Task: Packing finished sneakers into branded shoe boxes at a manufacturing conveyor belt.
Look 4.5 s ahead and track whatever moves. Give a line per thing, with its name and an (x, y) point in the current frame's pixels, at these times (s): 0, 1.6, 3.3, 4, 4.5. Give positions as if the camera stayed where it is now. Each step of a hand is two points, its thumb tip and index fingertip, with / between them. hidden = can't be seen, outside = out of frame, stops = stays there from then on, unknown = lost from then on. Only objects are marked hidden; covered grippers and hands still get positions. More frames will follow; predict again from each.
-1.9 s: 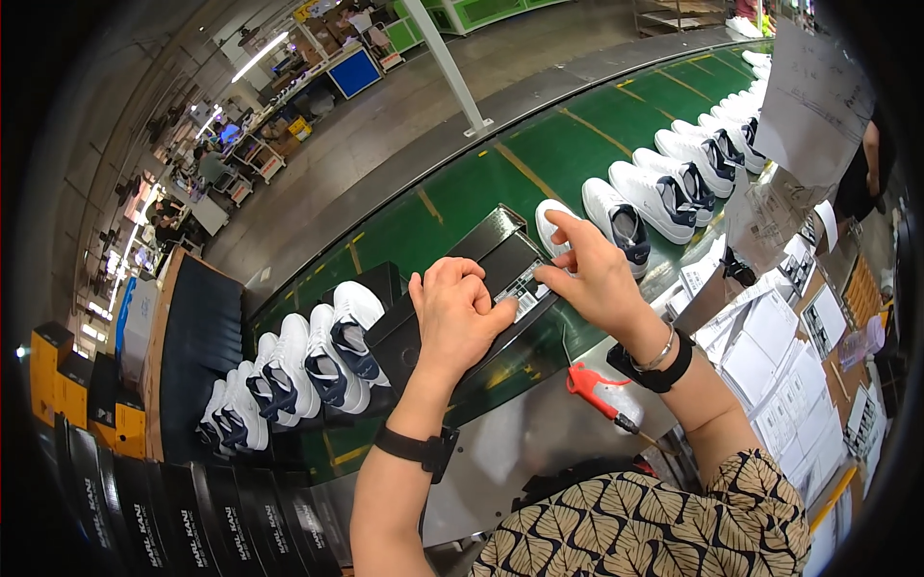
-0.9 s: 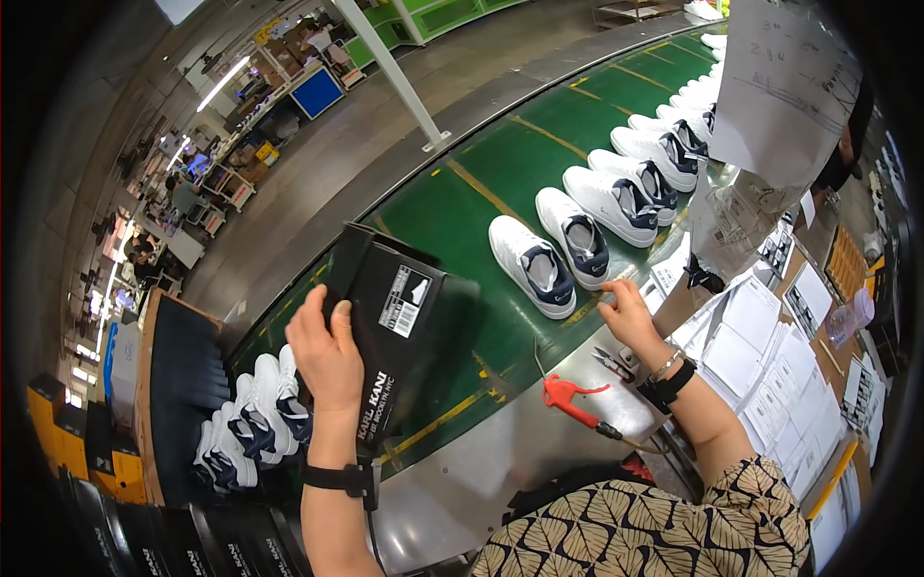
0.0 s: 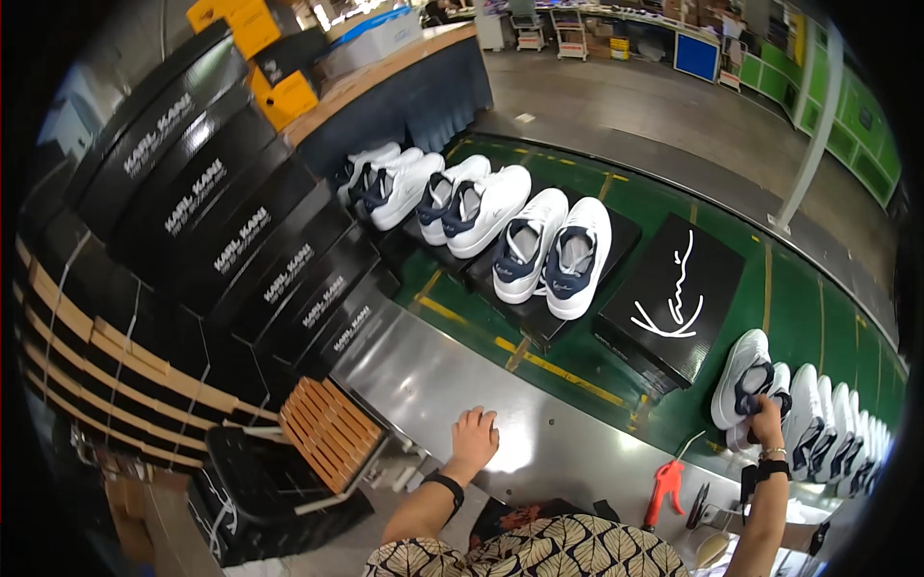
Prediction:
black Karl Kani shoe box: (152, 130) (152, 130) (783, 149) (702, 414) (757, 375)
pair of white and navy sneakers: (754, 387) (672, 291) stops
left hand: (493, 432)/(493, 415) (337, 332)/(343, 345) (483, 417)/(483, 412) (764, 439)/(803, 399) (818, 382)/(825, 347)
right hand: (750, 417)/(752, 406) (846, 270)/(841, 231) (880, 265)/(889, 241) (765, 441)/(785, 419) (783, 459)/(780, 474)

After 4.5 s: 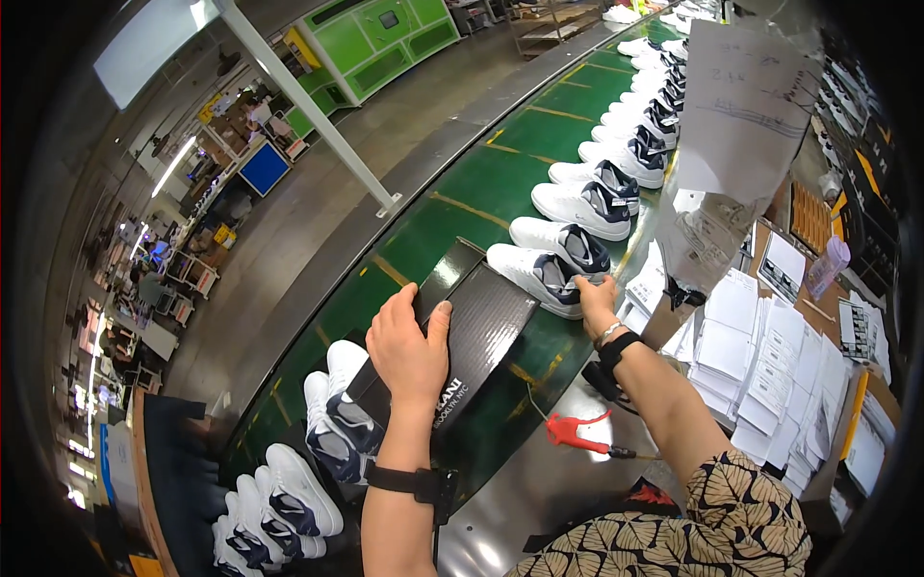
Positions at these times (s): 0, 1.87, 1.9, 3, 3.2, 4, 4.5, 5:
black Karl Kani shoe box: (450, 343) (429, 367) (428, 368) (432, 395) (415, 396) (379, 395) stops
white and navy sneaker: (536, 278) (536, 278) (536, 278) (536, 278) (536, 278) (520, 311) (481, 292) (374, 386)
white and navy sneaker: (562, 247) (562, 247) (562, 247) (562, 247) (562, 247) (541, 274) (506, 315) (390, 354)
barcode label sticker: hidden (491, 359) (489, 360) (482, 383) (462, 383) hidden hidden hidden
left hand: (447, 307)/(413, 289) (473, 367)/(455, 369) (473, 368)/(454, 368) (470, 388)/(419, 346) (406, 364)/(378, 344) (478, 497)/(467, 481) (490, 528)/(469, 518) (497, 517)/(473, 506)
right hand: (579, 280)/(600, 277) (492, 336)/(486, 313) (491, 338)/(481, 313) (514, 328)/(514, 305) (560, 328)/(559, 312) (567, 323)/(560, 319) (509, 303)/(494, 287) (406, 399)/(382, 391)

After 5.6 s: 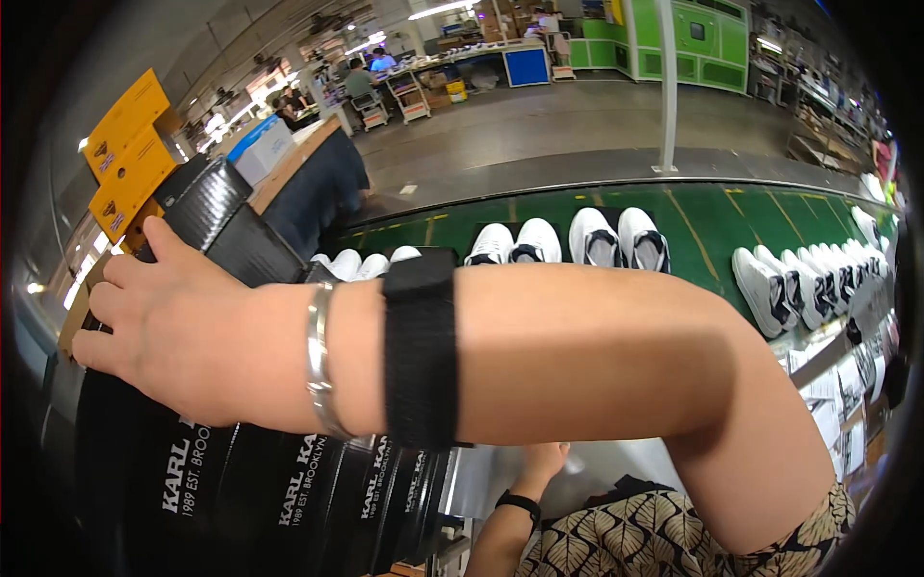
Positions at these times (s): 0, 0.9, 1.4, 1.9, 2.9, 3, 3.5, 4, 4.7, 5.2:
black Karl Kani shoe box: (180, 361) (772, 244) (728, 330) (715, 269) (730, 272) (735, 275) (725, 284) (717, 282) (712, 281) (698, 268)
barcode label sticker: hidden hidden hidden hidden (787, 273) (788, 289) (772, 299) (766, 301) (759, 299) (748, 265)
left hand: (570, 445)/(563, 419) (662, 345)/(663, 326) (778, 310)/(776, 267) (744, 241)/(729, 214) (775, 284)/(767, 258) (777, 288)/(766, 286) (763, 303)/(753, 303) (753, 303)/(745, 298) (745, 315)/(758, 257) (715, 240)/(720, 221)
right hand: (144, 364)/(91, 346) (800, 304)/(802, 291) (752, 316)/(753, 303) (759, 339)/(765, 336) (804, 270)/(803, 265) (798, 288)/(799, 283) (783, 298)/(786, 296) (776, 299)/(784, 284) (765, 300)/(783, 274) (768, 322)/(773, 314)

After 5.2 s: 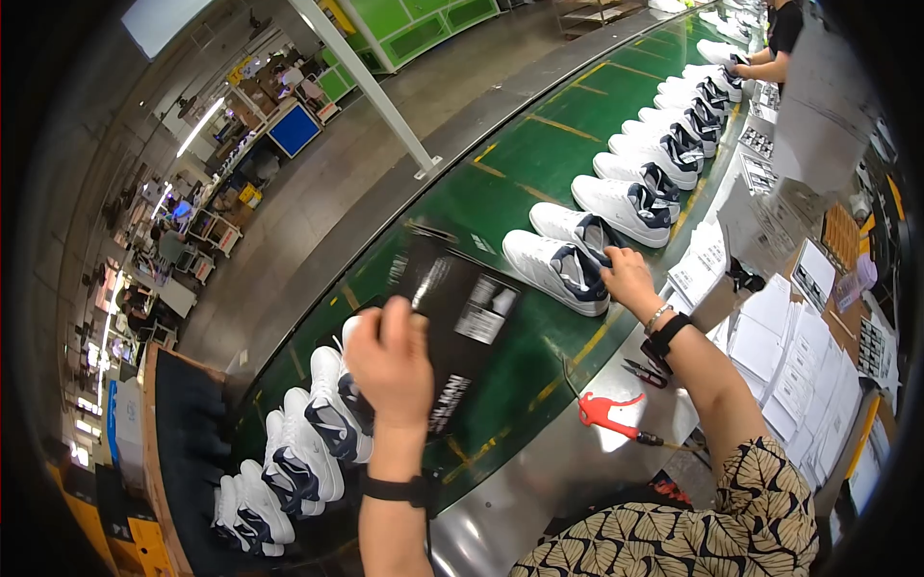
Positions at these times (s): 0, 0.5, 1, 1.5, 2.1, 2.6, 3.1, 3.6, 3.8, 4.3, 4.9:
black Karl Kani shoe box: (448, 329) (433, 353) stops
white and navy sneaker: (357, 368) (357, 368) (357, 368) (354, 399) (381, 459) (431, 524) (479, 532) (503, 522) (514, 530) (543, 539) (597, 529)
pair of white and navy sneakers: (569, 257) (563, 259) (504, 253) (439, 315) stops
black thread snips: (645, 374) (645, 374) (645, 374) (653, 363) (661, 351) (571, 378) (546, 465) (567, 442) (576, 441) (606, 437) (639, 430)
left hand: (417, 321)/(403, 300) (508, 429)/(497, 407) (446, 446)/(413, 449) (416, 416)/(364, 427) (456, 463)/(402, 467) (505, 531)/(487, 528) (517, 516)/(526, 518) (518, 507)/(532, 510) (522, 508)/(537, 511) (533, 513)/(545, 518) (557, 512)/(570, 514)
right hand: (603, 270)/(605, 254) (593, 262)/(574, 238) (536, 249)/(525, 213) (529, 311)/(522, 292) (680, 355)/(673, 335) (594, 370)/(582, 357) (563, 438)/(554, 419) (583, 412)/(571, 393) (590, 408)/(580, 392) (611, 400)/(602, 386) (640, 392)/(621, 377)

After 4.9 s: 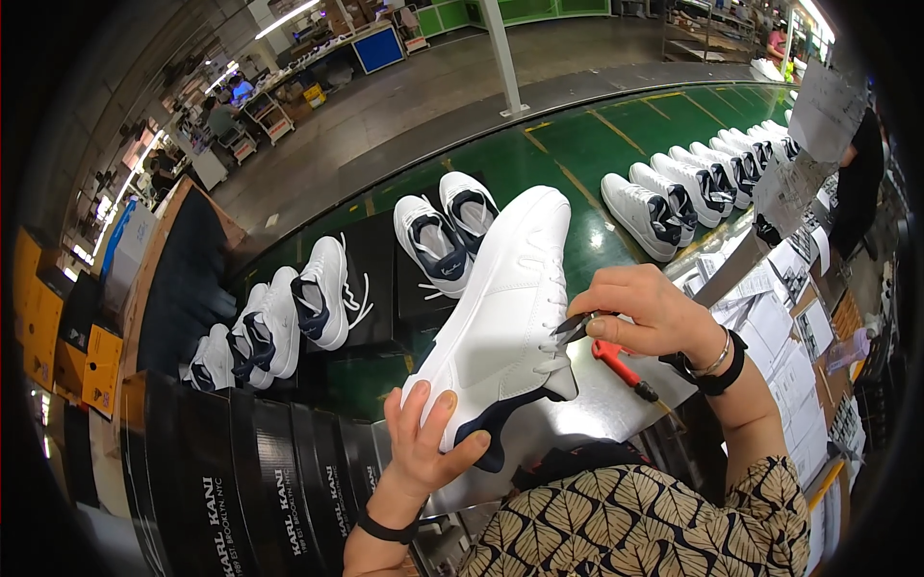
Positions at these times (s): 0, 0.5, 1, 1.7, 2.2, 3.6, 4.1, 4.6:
white and navy sneaker: (500, 325) (513, 316) (526, 314) (542, 310) (540, 316) (554, 334) (558, 331) (572, 323)
black thread snips: (575, 326) (594, 315) (610, 308) (631, 289) (668, 243) (640, 240) (652, 208) (670, 196)
left hand: (480, 432)/(491, 431) (493, 427)/(505, 426) (503, 423)/(519, 423) (519, 418)/(531, 417) (511, 434)/(497, 438) (529, 466)/(529, 463) (530, 473)/(549, 467) (543, 473)/(565, 462)
right hand: (593, 329)/(580, 311) (609, 318)/(598, 305) (622, 310)/(614, 296) (639, 296)/(633, 286) (654, 266)/(647, 248) (635, 274)/(630, 248) (648, 233)/(640, 220) (662, 222)/(657, 207)

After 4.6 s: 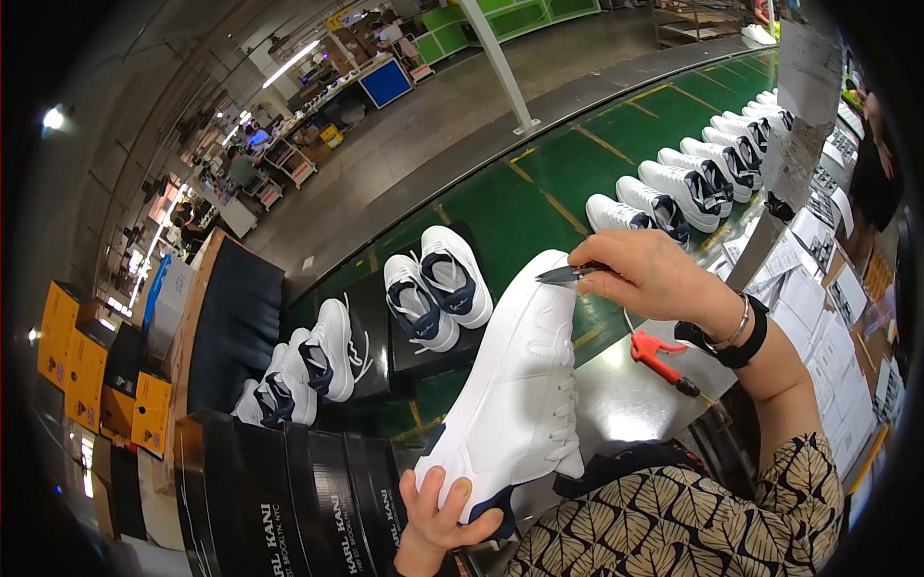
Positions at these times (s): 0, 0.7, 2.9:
white and navy sneaker: (511, 385) (523, 374) (363, 325)
black thread snips: (563, 274) (576, 233) (629, 368)
left hand: (494, 512)/(501, 507) (503, 499)/(499, 493) (393, 342)/(359, 365)
right hand: (585, 284)/(585, 265) (604, 244)/(601, 245) (642, 372)/(643, 365)

